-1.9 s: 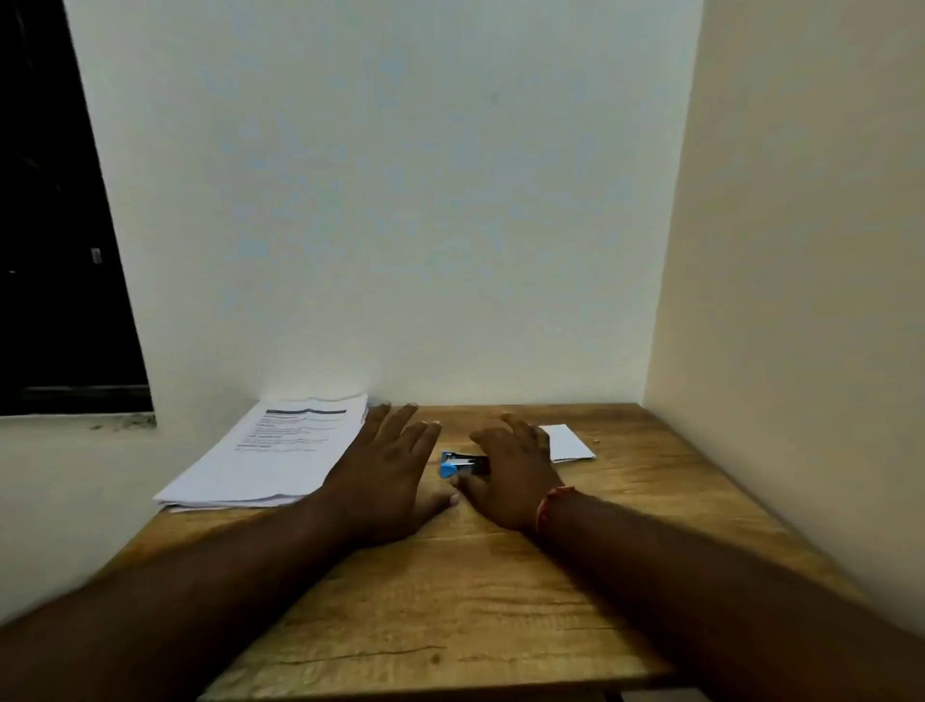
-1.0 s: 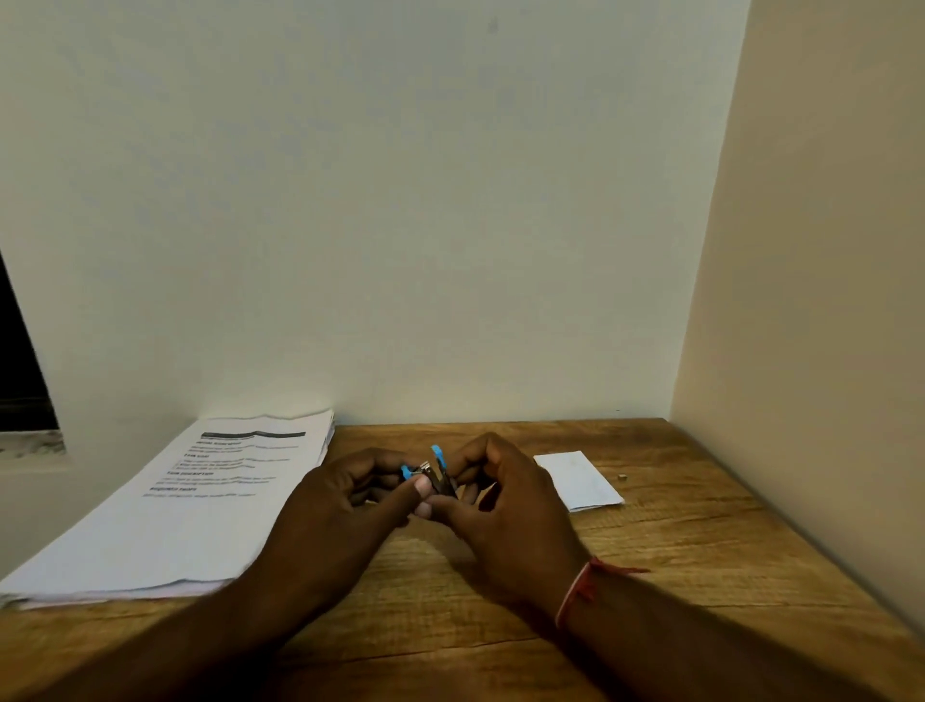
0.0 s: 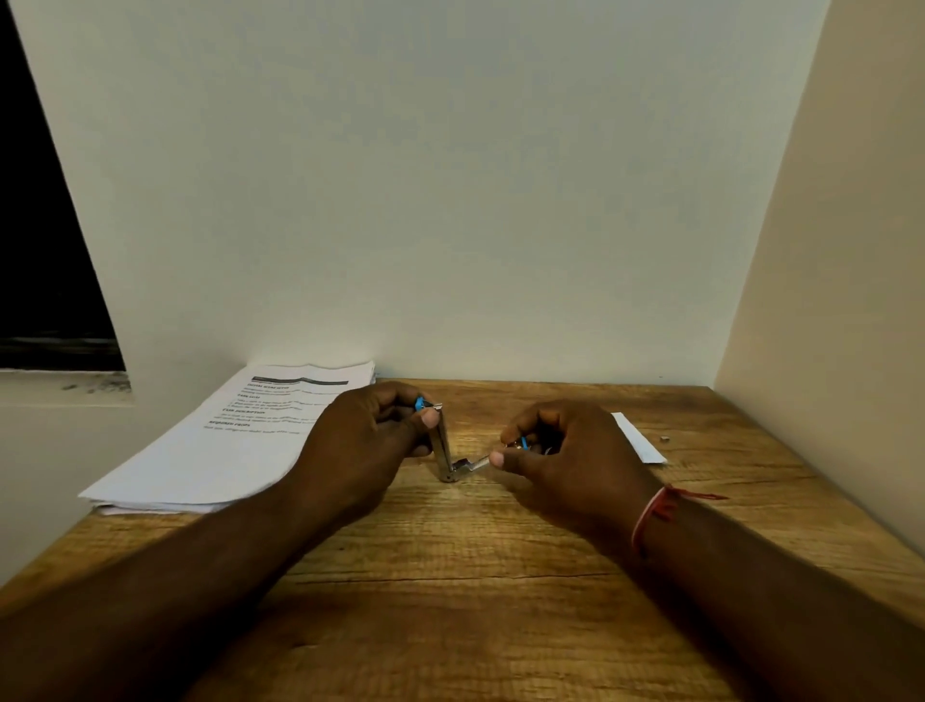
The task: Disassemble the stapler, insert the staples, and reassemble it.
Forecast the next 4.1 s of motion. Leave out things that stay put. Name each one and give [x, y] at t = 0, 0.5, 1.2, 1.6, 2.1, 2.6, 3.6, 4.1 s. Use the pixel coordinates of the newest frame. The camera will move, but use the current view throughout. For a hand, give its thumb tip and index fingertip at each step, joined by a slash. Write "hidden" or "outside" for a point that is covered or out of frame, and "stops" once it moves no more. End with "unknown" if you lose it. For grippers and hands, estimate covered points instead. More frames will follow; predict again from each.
small blue and metal stapler: [454, 463] [467, 476] [468, 482] [468, 472] [485, 472] [486, 485] stops
left hand: [431, 413]/[434, 412] [465, 432]/[471, 403] [481, 436]/[477, 420] [457, 427]/[452, 418] [435, 486]/[416, 476] [478, 506]/[505, 443] [476, 504]/[457, 473] [469, 511]/[450, 484]
right hand: [492, 457]/[509, 448] [473, 458]/[465, 434] [474, 432]/[474, 434] [495, 429]/[488, 433] [536, 432]/[531, 433] [511, 456]/[505, 458] [512, 454]/[507, 455] [517, 459]/[511, 463]

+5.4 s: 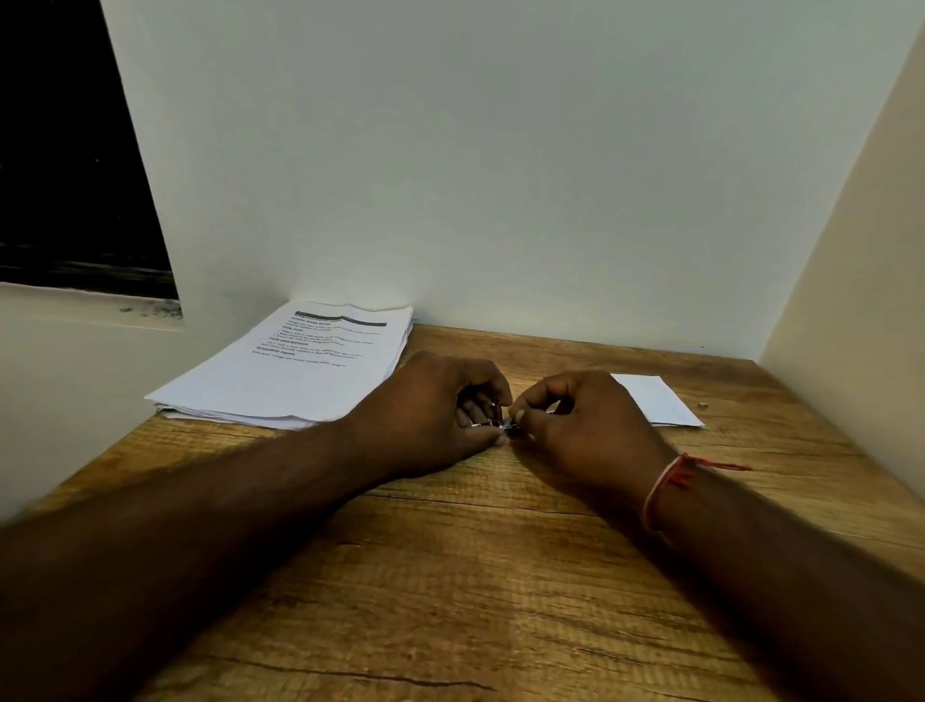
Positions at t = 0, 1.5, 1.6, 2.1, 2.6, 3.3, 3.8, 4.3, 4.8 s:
small blue and metal stapler: [496, 424] [512, 411] [515, 413] [502, 414] stops
small blue staple box: hidden [605, 416] [605, 415] [587, 380] [529, 408] [523, 378] [527, 380] [482, 442] [470, 471]
left hand: [503, 437]/[505, 405] [490, 425]/[500, 362] [487, 424]/[500, 358] [505, 392]/[494, 336] [514, 392]/[503, 383] [503, 369]/[484, 380] [509, 374]/[493, 377] [482, 458]/[484, 432] [464, 484]/[459, 460]
right hand: [520, 409]/[517, 423] [618, 409]/[608, 388] [621, 409]/[610, 390] [587, 397]/[585, 373] [538, 424]/[518, 378] [512, 405]/[527, 374] [517, 400]/[523, 364] [518, 460]/[512, 407] [518, 478]/[515, 458]

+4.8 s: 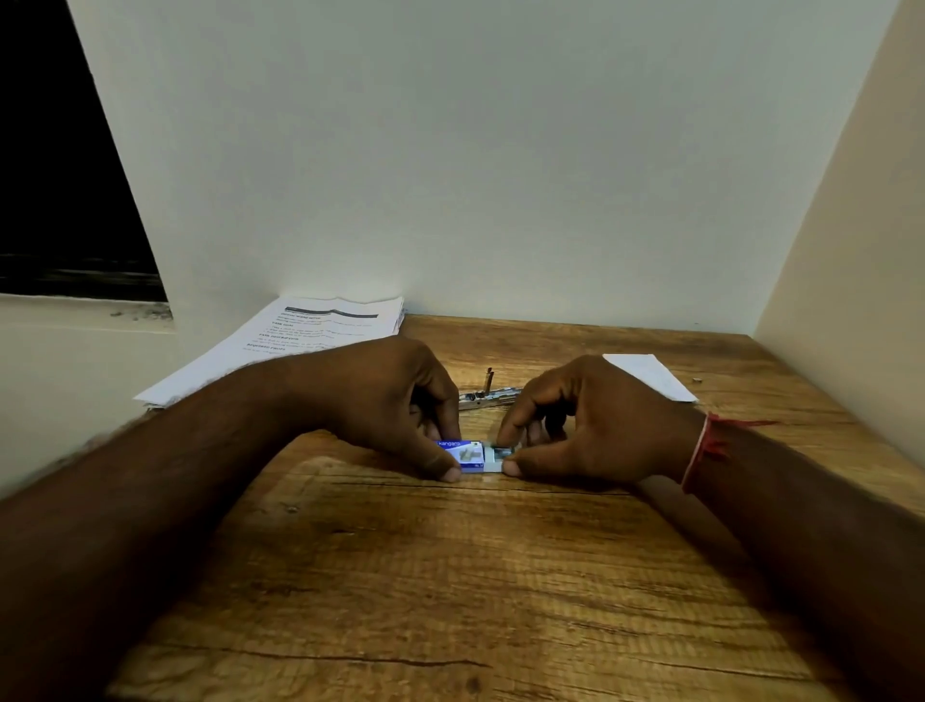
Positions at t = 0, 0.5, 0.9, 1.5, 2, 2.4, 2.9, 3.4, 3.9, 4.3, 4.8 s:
short strip of staples: hidden hidden hidden [497, 452] [515, 394] [507, 369] [505, 364] [514, 376] [505, 390] [506, 392] hidden
left hand: [457, 468]/[452, 446] [457, 468]/[450, 446] [461, 469]/[451, 446] [468, 470]/[458, 446] [470, 471]/[458, 444] [497, 367]/[496, 374] [494, 374]/[493, 361] [478, 405]/[470, 347] [478, 406]/[487, 354] stops
right hand: [511, 460]/[508, 441] [513, 445]/[513, 448] [509, 440]/[513, 452] [505, 446]/[507, 454] [521, 393]/[525, 398] [510, 380]/[512, 364] [520, 375]/[515, 357] [524, 378]/[527, 348] [514, 389]/[512, 353] [514, 393]/[510, 353] [532, 393]/[512, 384]

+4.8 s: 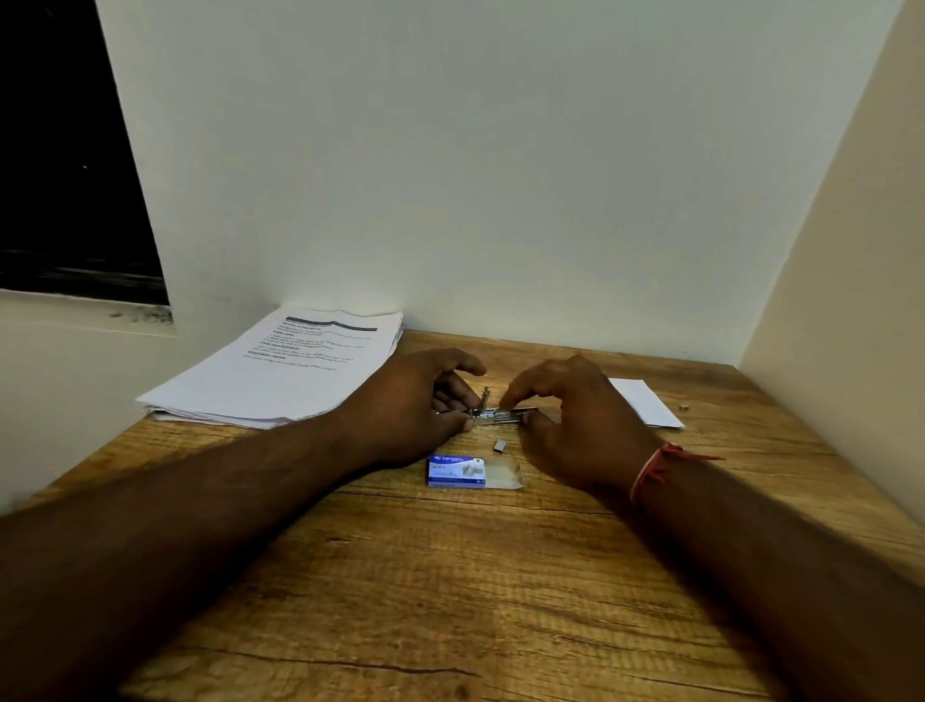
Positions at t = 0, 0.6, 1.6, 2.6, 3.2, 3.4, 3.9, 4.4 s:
small blue staple box: [458, 472] [458, 472] [458, 472] [458, 472] [463, 468] [464, 468] [467, 468] [483, 466]
short strip of staples: [500, 444] [500, 444] [500, 444] [503, 448] [499, 454] [498, 469] hidden hidden
left hand: [472, 423]/[485, 370] [471, 423]/[484, 369] [470, 423]/[485, 371] [481, 429]/[483, 410] [463, 483]/[455, 453] [464, 482]/[458, 450] [450, 480]/[455, 451] [473, 475]/[477, 445]
right hand: [525, 412]/[505, 403] [545, 414]/[521, 412] [526, 415]/[503, 402] [507, 444]/[498, 441] [502, 451]/[502, 454] [502, 444]/[491, 437] [515, 457]/[510, 446] [507, 450]/[506, 426]

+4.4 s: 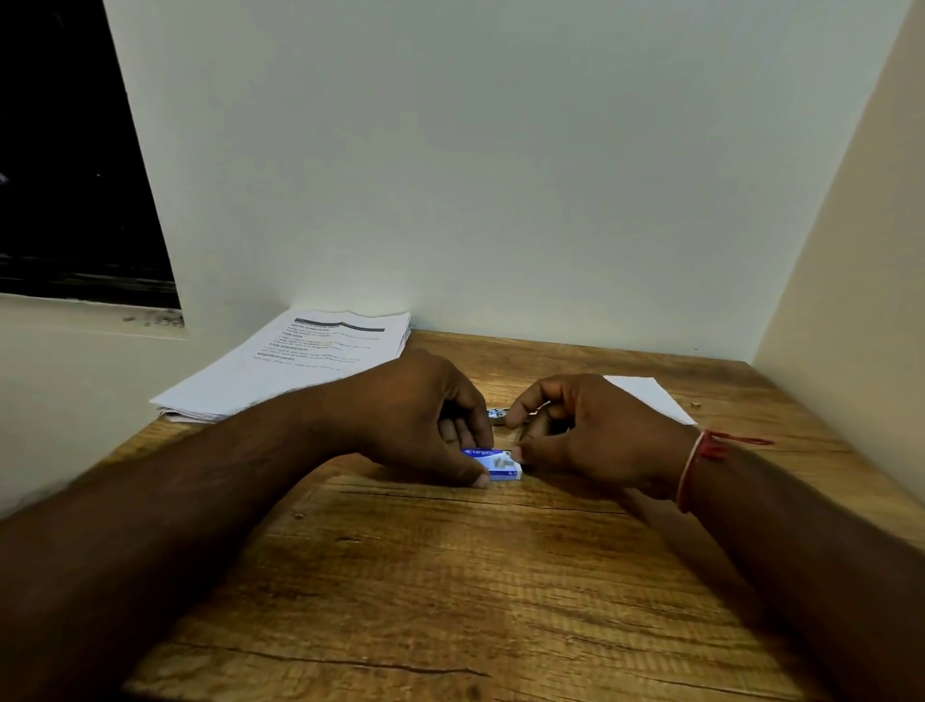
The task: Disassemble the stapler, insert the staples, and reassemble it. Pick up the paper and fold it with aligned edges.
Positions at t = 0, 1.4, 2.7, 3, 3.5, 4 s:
small blue and metal stapler: [497, 415] [484, 417] [512, 392] [511, 390] [504, 392] [508, 409]
left hand: [484, 473]/[487, 443] [422, 432]/[419, 407] [505, 408]/[504, 380] [508, 409]/[505, 382] [490, 415]/[486, 378] [364, 437]/[372, 362]
right hand: [518, 448]/[516, 424] [530, 425]/[535, 386] [519, 398]/[508, 377] [519, 396]/[506, 381] [517, 403]/[510, 381] [521, 404]/[507, 382]

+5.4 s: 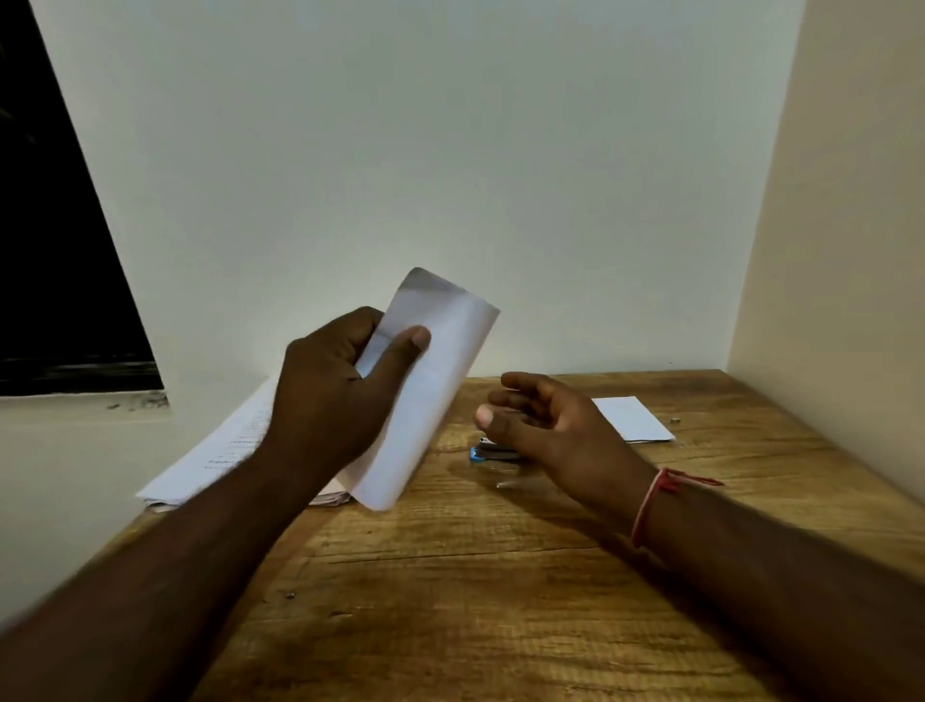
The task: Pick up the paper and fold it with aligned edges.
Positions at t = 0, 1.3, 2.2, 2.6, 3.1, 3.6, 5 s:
white printed paper sheet: [421, 385] [478, 427] [444, 448] [462, 440] [477, 416] [498, 409] [478, 417]
left hand: [414, 334]/[394, 364] [456, 375]/[493, 381] [442, 362]/[480, 374] [445, 347]/[438, 357] [480, 384]/[446, 332] [500, 401]/[485, 379] [454, 365]/[460, 378]
right hand: [474, 417]/[501, 376] [492, 436]/[469, 381] [503, 429]/[468, 377] [489, 426]/[479, 386] [531, 356]/[522, 352] [587, 328]/[555, 344] [516, 368]/[521, 357]

